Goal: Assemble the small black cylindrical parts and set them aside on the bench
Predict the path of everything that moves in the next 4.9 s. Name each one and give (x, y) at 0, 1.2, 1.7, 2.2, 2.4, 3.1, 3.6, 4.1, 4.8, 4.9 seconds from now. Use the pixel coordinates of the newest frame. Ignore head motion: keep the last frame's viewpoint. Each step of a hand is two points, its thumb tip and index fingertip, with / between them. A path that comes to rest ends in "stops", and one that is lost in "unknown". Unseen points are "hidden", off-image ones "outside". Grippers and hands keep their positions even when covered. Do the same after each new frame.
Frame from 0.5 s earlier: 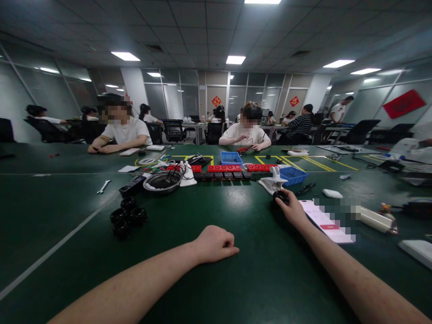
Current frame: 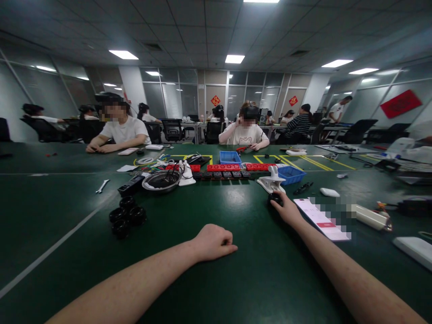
black cylindrical part: (127, 204) hidden (128, 204) (162, 201) (186, 204) (224, 226) (225, 228) (225, 222) stops
left hand: (237, 249)/(227, 249) (145, 209)/(146, 199) (133, 200)/(122, 205) (163, 202)/(160, 201) (187, 205)/(188, 202) (226, 239)/(233, 215) (223, 239)/(231, 220) (231, 232)/(223, 220) (228, 232)/(228, 216) (228, 232)/(228, 217)
right hand: (273, 201)/(274, 192) (227, 219)/(227, 219) (228, 221)/(227, 220) (228, 221)/(227, 220) (228, 221)/(226, 220) (238, 238)/(224, 217) (229, 244)/(222, 230) (222, 233)/(230, 227) (230, 234)/(225, 225) (230, 234)/(226, 225)

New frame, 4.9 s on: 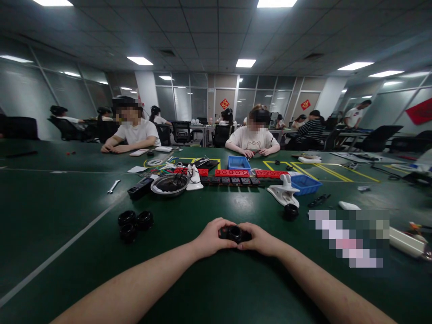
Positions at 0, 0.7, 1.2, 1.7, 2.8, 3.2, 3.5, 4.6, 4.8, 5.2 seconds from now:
right hand: (238, 248)/(234, 237) (231, 247)/(231, 228) (240, 247)/(233, 237) (231, 243)/(239, 235) (233, 252)/(240, 239) (233, 254)/(233, 232) (239, 251)/(232, 238) (240, 251)/(232, 237) (239, 251)/(232, 238) (235, 253)/(239, 240)

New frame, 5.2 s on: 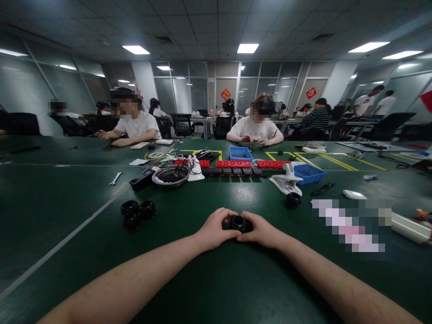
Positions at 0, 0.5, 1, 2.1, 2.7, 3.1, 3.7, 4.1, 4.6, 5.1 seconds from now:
right hand: (237, 239)/(241, 227) (237, 242)/(234, 222) (244, 239)/(237, 228) (243, 242)/(234, 227) (240, 244)/(238, 228) (234, 243)/(234, 223) (243, 239)/(234, 227) (236, 239)/(242, 228) (241, 241)/(234, 223) (242, 238)/(237, 230)

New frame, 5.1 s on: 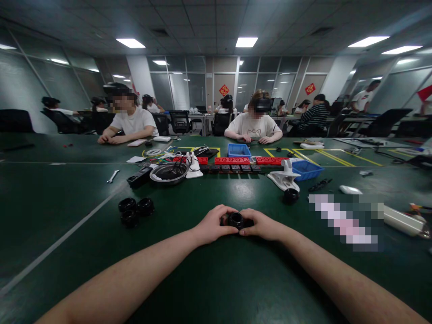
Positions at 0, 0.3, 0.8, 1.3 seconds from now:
right hand: (240, 234)/(235, 226) (235, 233)/(239, 223) (236, 236)/(231, 217) (240, 233)/(233, 223)

